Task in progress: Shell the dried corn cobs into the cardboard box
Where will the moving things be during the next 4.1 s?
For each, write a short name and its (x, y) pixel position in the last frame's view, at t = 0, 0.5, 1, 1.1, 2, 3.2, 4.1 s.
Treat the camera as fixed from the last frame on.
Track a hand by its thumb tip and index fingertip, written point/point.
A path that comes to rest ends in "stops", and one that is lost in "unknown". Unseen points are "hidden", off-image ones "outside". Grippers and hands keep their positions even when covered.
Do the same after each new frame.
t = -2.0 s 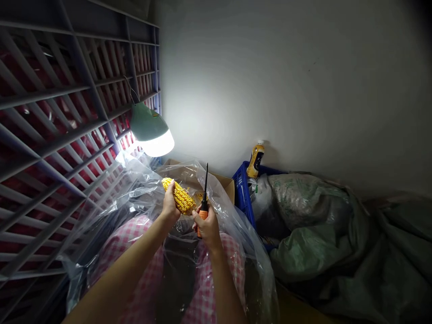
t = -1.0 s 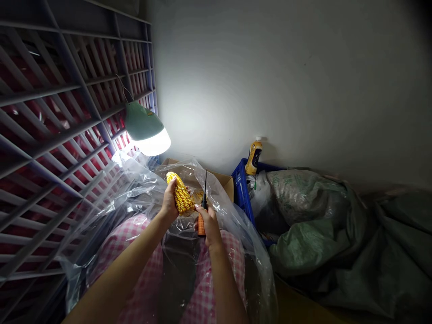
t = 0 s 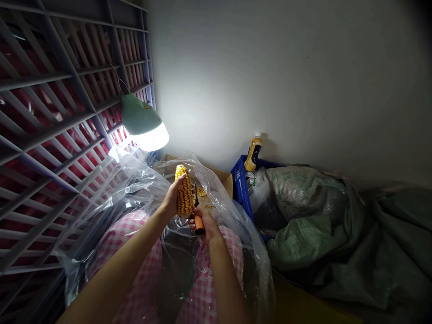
left hand: (184, 176)/(191, 184) (187, 177)/(193, 184) (178, 173)/(186, 177) (178, 173)/(184, 176) (180, 173)/(183, 179) stops

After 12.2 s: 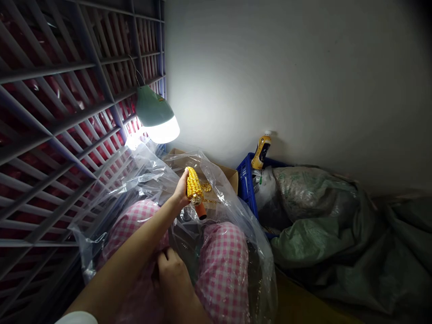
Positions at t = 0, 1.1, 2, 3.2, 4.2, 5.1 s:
orange-handled screwdriver: (198, 206) (194, 210) (196, 209) (198, 213) (192, 215) (189, 214)
left hand: (189, 170)/(196, 176) (198, 172)/(200, 179) (190, 172)/(196, 178) (199, 179)/(200, 181) (206, 184)/(205, 184) (206, 185)/(203, 188)
right hand: (159, 272)/(153, 267) (201, 205)/(204, 204) (204, 202)/(205, 203) (203, 205)/(203, 200) (204, 206)/(204, 204) unknown

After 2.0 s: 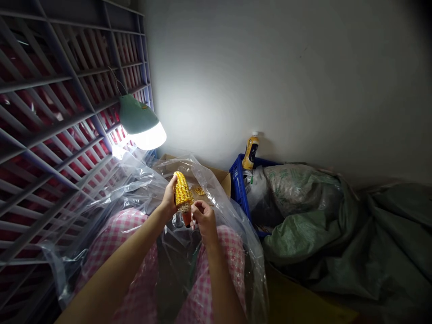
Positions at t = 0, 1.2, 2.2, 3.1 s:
left hand: (178, 176)/(185, 182) (187, 183)/(189, 185) (195, 188)/(194, 188) (196, 189)/(193, 191)

